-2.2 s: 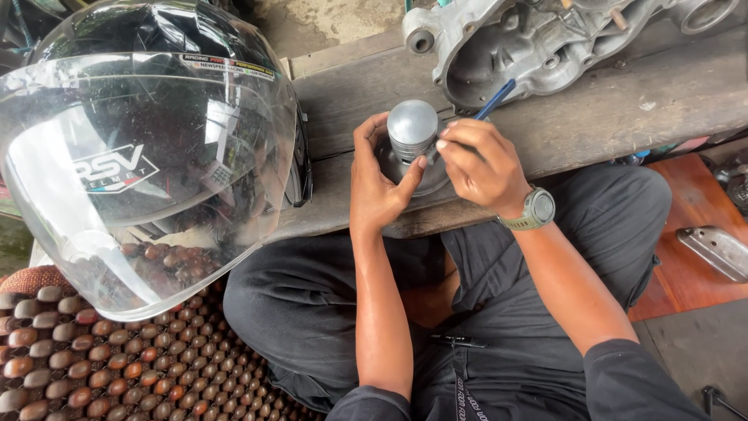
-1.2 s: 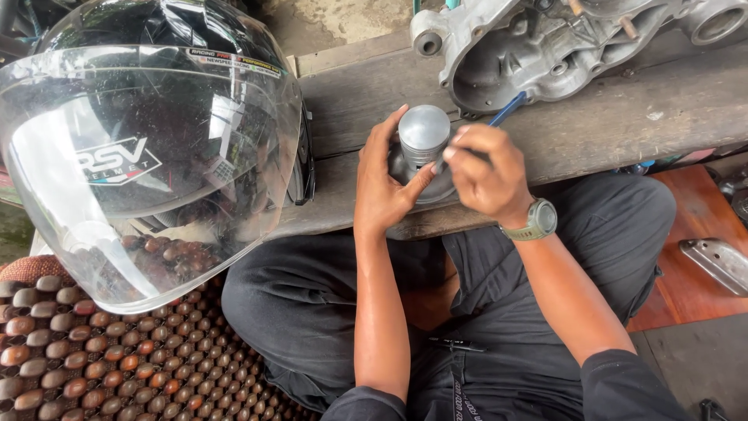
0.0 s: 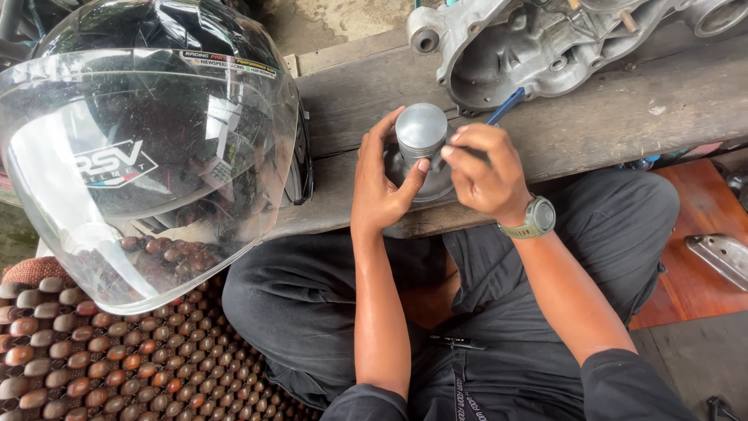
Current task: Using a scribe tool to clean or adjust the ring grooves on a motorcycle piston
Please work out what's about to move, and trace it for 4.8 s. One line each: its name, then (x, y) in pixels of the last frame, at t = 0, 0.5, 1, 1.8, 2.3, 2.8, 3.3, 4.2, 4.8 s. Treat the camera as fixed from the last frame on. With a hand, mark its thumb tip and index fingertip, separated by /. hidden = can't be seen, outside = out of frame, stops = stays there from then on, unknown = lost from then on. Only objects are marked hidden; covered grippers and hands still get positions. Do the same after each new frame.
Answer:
right hand: (454, 149)/(439, 147) (456, 145)/(443, 143) (459, 142)/(451, 134) (458, 143)/(447, 134) (462, 140)/(452, 132) (450, 151)/(442, 144) (451, 151)/(440, 147) (458, 147)/(448, 139) (459, 147)/(449, 139)

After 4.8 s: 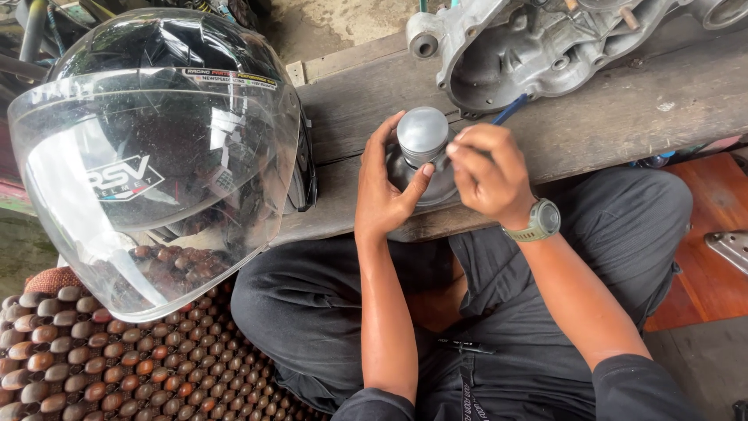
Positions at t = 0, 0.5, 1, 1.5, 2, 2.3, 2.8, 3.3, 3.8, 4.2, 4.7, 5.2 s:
blue-handled scribe tool: (486, 129) (489, 126) (480, 133) (464, 157) (448, 236) (457, 232) (450, 241) (490, 202) (529, 200) (512, 156) (489, 133) (488, 97)
left hand: (434, 169)/(401, 116) (439, 168)/(402, 117) (437, 166)/(397, 117) (433, 168)/(392, 122) (432, 167)/(388, 120) (433, 165)/(388, 120) (431, 166)/(387, 122) (446, 159)/(428, 134) (492, 160)/(486, 146) (389, 129)/(384, 95) (444, 162)/(395, 99) (438, 161)/(403, 106)
right hand: (456, 151)/(445, 143) (454, 151)/(446, 142) (449, 156)/(440, 148) (460, 158)/(462, 150) (431, 249)/(390, 224) (427, 244)/(383, 215) (441, 248)/(409, 225) (491, 209)/(479, 188) (529, 191)/(531, 167) (502, 164)/(510, 144) (456, 133)/(443, 129) (448, 115)/(438, 125)

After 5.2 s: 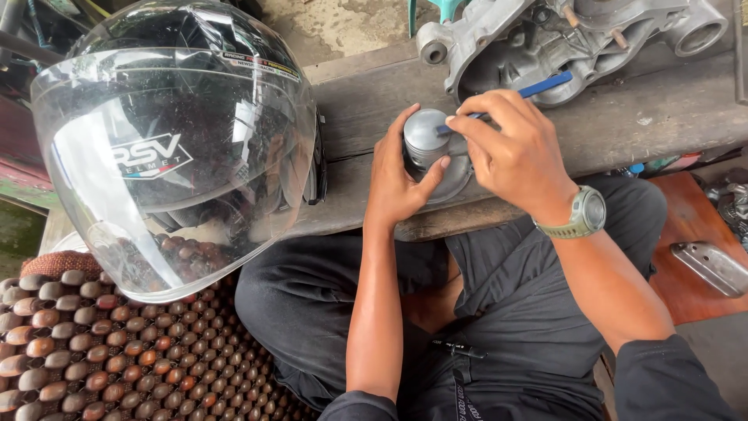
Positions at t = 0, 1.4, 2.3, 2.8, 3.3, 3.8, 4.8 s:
blue-handled scribe tool: (506, 102) (485, 128) (490, 129) (493, 124) (498, 123) (501, 121) (496, 126)
right hand: (466, 118)/(455, 127) (457, 148)/(450, 146) (458, 149)/(455, 155) (460, 145)/(459, 149) (464, 139)/(463, 143) (467, 137)/(464, 140) (458, 144)/(458, 147)

